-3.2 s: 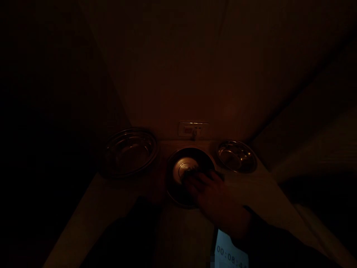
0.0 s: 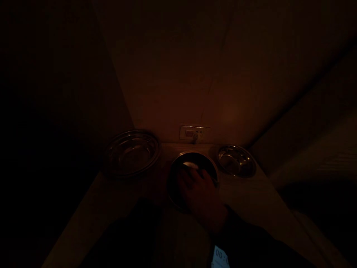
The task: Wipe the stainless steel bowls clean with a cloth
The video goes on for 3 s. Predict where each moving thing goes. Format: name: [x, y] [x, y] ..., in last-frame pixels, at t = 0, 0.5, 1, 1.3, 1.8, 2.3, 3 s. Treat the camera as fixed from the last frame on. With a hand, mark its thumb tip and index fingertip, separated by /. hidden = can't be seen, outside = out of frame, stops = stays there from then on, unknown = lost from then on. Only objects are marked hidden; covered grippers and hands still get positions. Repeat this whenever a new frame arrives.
dark wiping cloth: [184, 175] [198, 189] [191, 176] [197, 181] [193, 185] stops
right hand: [187, 183]/[179, 173] [203, 199]/[193, 189] [193, 182]/[186, 173] [201, 187]/[195, 184] [198, 200]/[189, 198] [193, 200]/[185, 197] [195, 199]/[186, 194]

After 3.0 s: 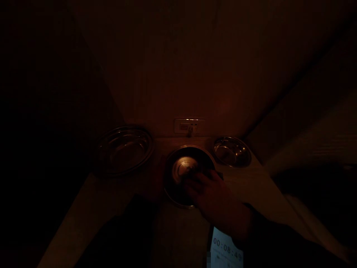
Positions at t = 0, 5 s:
right hand: [191, 192]/[183, 188] [192, 183]/[185, 176]

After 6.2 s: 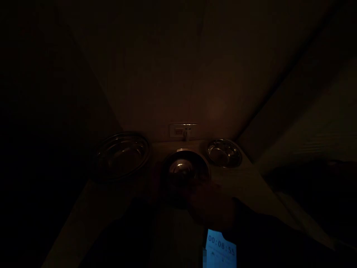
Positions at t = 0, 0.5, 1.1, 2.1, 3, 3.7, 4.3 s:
round stainless steel bowl: [186, 177] [186, 179] [186, 178] [186, 178] [178, 175] [181, 173] [182, 175]
dark wiping cloth: [190, 190] [189, 185] [192, 171] [206, 179] [193, 192] [210, 177] [214, 172]
left hand: [162, 159]/[171, 165] [165, 161]/[176, 166] [167, 161]/[176, 164] [165, 168]/[174, 158] [157, 162]/[164, 162] stops
right hand: [188, 197]/[183, 196] [190, 197]/[184, 194] [193, 177]/[186, 173] [217, 191]/[203, 183] [202, 204]/[186, 192] [213, 178]/[204, 163] [219, 163]/[216, 151]

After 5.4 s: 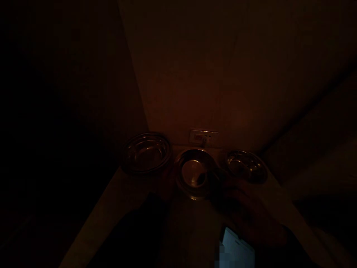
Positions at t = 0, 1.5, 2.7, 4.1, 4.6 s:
right hand: [232, 207]/[221, 200] [217, 198]/[209, 181] [215, 198]/[206, 184] [219, 195]/[210, 181] [219, 195]/[210, 181]

